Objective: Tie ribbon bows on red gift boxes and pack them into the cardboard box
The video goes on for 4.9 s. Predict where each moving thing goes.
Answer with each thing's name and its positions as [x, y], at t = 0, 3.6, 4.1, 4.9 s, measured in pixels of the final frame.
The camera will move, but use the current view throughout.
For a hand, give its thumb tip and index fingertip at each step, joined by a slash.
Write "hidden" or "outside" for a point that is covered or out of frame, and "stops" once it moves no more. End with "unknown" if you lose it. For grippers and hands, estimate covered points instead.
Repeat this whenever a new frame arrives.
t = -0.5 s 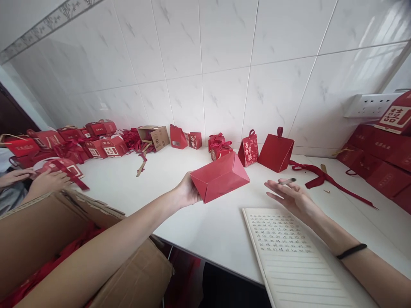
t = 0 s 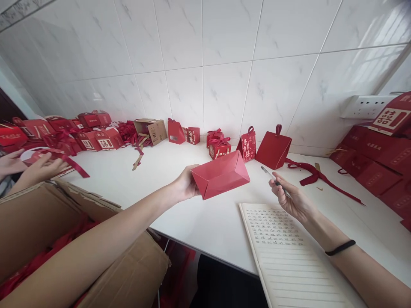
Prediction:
red gift bag with pink picture card: [220, 175] [122, 157] [244, 177] [258, 152]
black and clear pen: [275, 181] [256, 199] [272, 189] [267, 189]
left hand: [205, 170]/[207, 170] [92, 164]/[81, 143] [237, 175]/[234, 167] [222, 152]/[212, 138]
right hand: [277, 182]/[273, 173] [262, 196]/[266, 194] [260, 189]/[268, 187] [259, 190]/[259, 186]

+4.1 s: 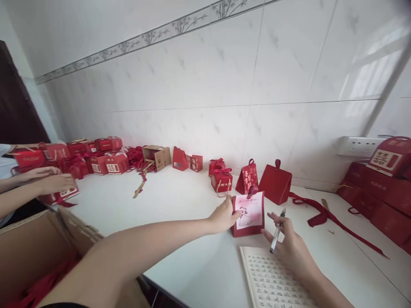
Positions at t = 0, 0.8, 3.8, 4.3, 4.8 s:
red gift bag with pink picture card: [248, 213] [262, 185] stops
black and clear pen: [277, 231] [267, 231] hidden [282, 241] outside
red gift box with bow and gold handle: [222, 181] [224, 179] [44, 265] hidden hidden
left hand: [240, 211]/[237, 201] [225, 183]/[215, 167] [36, 282]/[12, 254] unknown
right hand: [266, 229]/[274, 227] [264, 230]/[264, 225] unknown

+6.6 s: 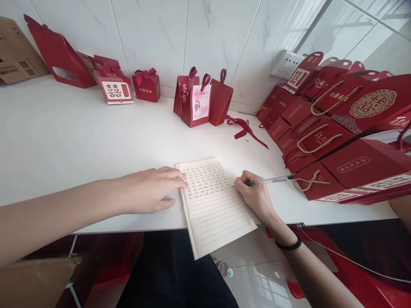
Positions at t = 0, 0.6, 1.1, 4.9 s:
black and clear pen: [266, 181] [251, 178] [208, 152] [304, 201]
left hand: [172, 200]/[187, 190] [171, 196]/[186, 171] [121, 118]/[105, 98] unknown
right hand: [240, 181]/[251, 188] [225, 160]/[224, 169] [196, 140]/[197, 149] [275, 186]/[262, 199]

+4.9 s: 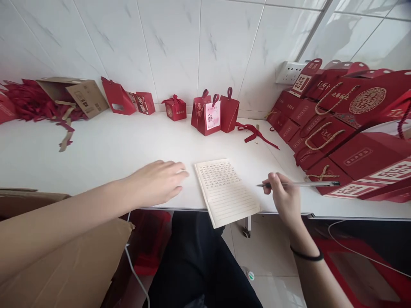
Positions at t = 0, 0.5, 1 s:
black and clear pen: [298, 184] [240, 179] [235, 179]
right hand: [272, 173]/[266, 186] [214, 177]/[224, 187] [212, 183]/[222, 190]

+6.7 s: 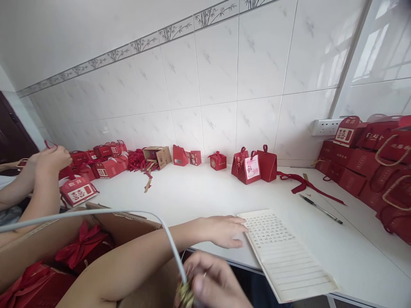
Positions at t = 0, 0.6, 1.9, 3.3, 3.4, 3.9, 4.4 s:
white cable: [164, 224] [241, 194] [245, 184] [243, 190] [246, 191] [251, 194] [250, 197]
small gold ribbon tie: [186, 295] [254, 215] [249, 227] [259, 247] [259, 241] [262, 225] [262, 237]
left hand: [244, 245]/[251, 232] [249, 201]/[254, 204] [257, 208]/[254, 217] [249, 197]/[251, 203] [253, 203]/[253, 208] [271, 241]/[258, 224] [266, 238]/[259, 233]
right hand: [193, 284]/[183, 281] [259, 208]/[251, 212] [251, 222]/[254, 234] [266, 216]/[260, 243] [267, 212]/[262, 237] [274, 190]/[262, 214] [264, 228]/[264, 244]

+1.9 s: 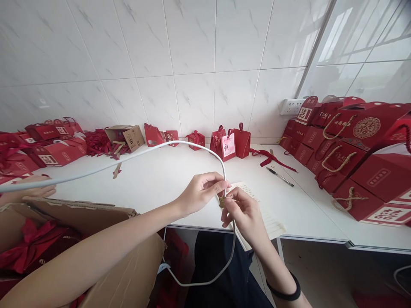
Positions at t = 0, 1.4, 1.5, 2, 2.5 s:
white cable: [220, 161] [218, 167] [221, 168] [225, 170] [224, 173]
small gold ribbon tie: [222, 201] [231, 216] [232, 211] [234, 198] [233, 208]
left hand: [230, 183]/[227, 192] [223, 174]/[224, 179] [227, 178]/[226, 184] [241, 210]/[231, 197] [237, 208]/[231, 205]
right hand: [225, 197]/[227, 206] [237, 189]/[232, 213] [239, 185]/[233, 207] [246, 164]/[235, 188] [236, 200]/[235, 213]

